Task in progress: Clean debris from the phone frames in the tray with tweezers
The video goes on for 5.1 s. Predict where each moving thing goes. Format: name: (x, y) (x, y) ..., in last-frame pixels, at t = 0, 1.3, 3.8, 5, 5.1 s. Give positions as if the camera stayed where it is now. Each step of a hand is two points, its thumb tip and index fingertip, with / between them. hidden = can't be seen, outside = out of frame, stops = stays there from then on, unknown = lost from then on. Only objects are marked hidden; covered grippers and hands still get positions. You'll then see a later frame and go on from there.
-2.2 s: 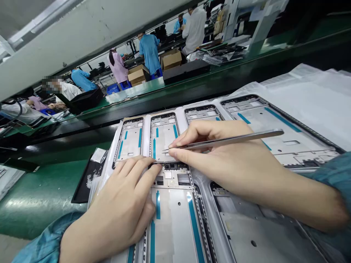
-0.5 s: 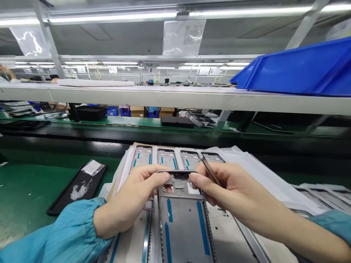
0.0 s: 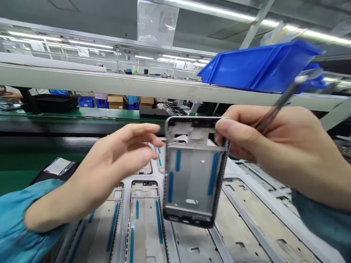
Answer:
metal tweezers: (274, 111) hidden hidden (217, 195) (218, 192)
phone frame with blue strips: (193, 172) hidden (184, 207) stops
left hand: (152, 149)/(162, 132) outside unknown
right hand: (215, 120)/(238, 148) (191, 142)/(190, 143) (191, 140)/(191, 141) (186, 188)/(196, 199) (188, 186)/(197, 197)

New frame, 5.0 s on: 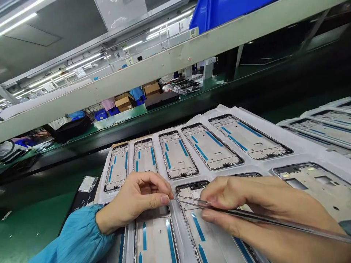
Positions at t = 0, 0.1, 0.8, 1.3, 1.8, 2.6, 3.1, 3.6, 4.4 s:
metal tweezers: (258, 218) (257, 214) (257, 216) (254, 212) (236, 184) (229, 178) (232, 181) (239, 183) (340, 126)
left hand: (174, 201)/(168, 195) (174, 203)/(167, 196) (179, 208)/(168, 198) (182, 207)/(173, 200) (176, 197)/(178, 197) (182, 211)/(186, 190) (178, 215)/(188, 191) (173, 214)/(188, 190) (174, 215)/(188, 191)
right hand: (197, 213)/(221, 225) (197, 211)/(220, 222) (196, 209)/(218, 223) (196, 204)/(216, 220) (192, 196)/(216, 200) (198, 185)/(214, 195) (199, 185)/(215, 196) (201, 184)/(216, 195) (250, 125)/(272, 136)

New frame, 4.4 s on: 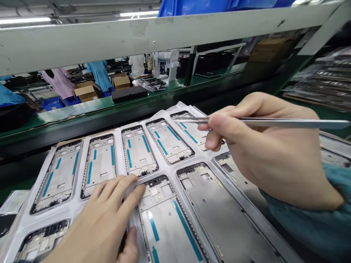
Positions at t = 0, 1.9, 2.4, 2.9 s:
metal tweezers: (261, 122) hidden hidden (73, 225)
phone frame with blue strips: (167, 228) (118, 214) (120, 197) (122, 201)
small black tray with white bits: (8, 216) (8, 216) (4, 251) (15, 257)

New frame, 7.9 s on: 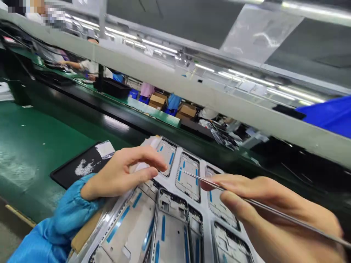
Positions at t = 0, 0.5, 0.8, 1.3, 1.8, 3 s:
metal tweezers: (263, 207) (214, 208) (211, 207) (212, 210) (219, 216) (220, 223)
phone frame with blue strips: (172, 235) (173, 231) (174, 227) (174, 227) (176, 228) (185, 230)
left hand: (161, 172)/(167, 169) (151, 209)/(167, 208) (150, 208)/(169, 207) (149, 208)/(172, 205) (147, 207)/(172, 204) (154, 199)/(184, 196)
right hand: (212, 189)/(216, 197) (189, 200)/(189, 204) (186, 200)/(188, 203) (186, 201)/(188, 205) (187, 205)/(189, 208) (188, 204)/(188, 211)

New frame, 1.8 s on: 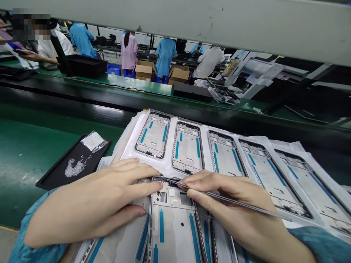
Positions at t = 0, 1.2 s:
phone frame with blue strips: (174, 228) (184, 232)
left hand: (138, 204)/(168, 193) (143, 195)/(181, 182)

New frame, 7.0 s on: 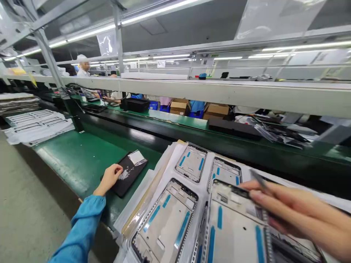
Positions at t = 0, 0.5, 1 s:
phone frame with blue strips: hidden (211, 229) (210, 220)
left hand: (124, 168)/(125, 171) (142, 165)/(135, 171) (161, 163)/(155, 177)

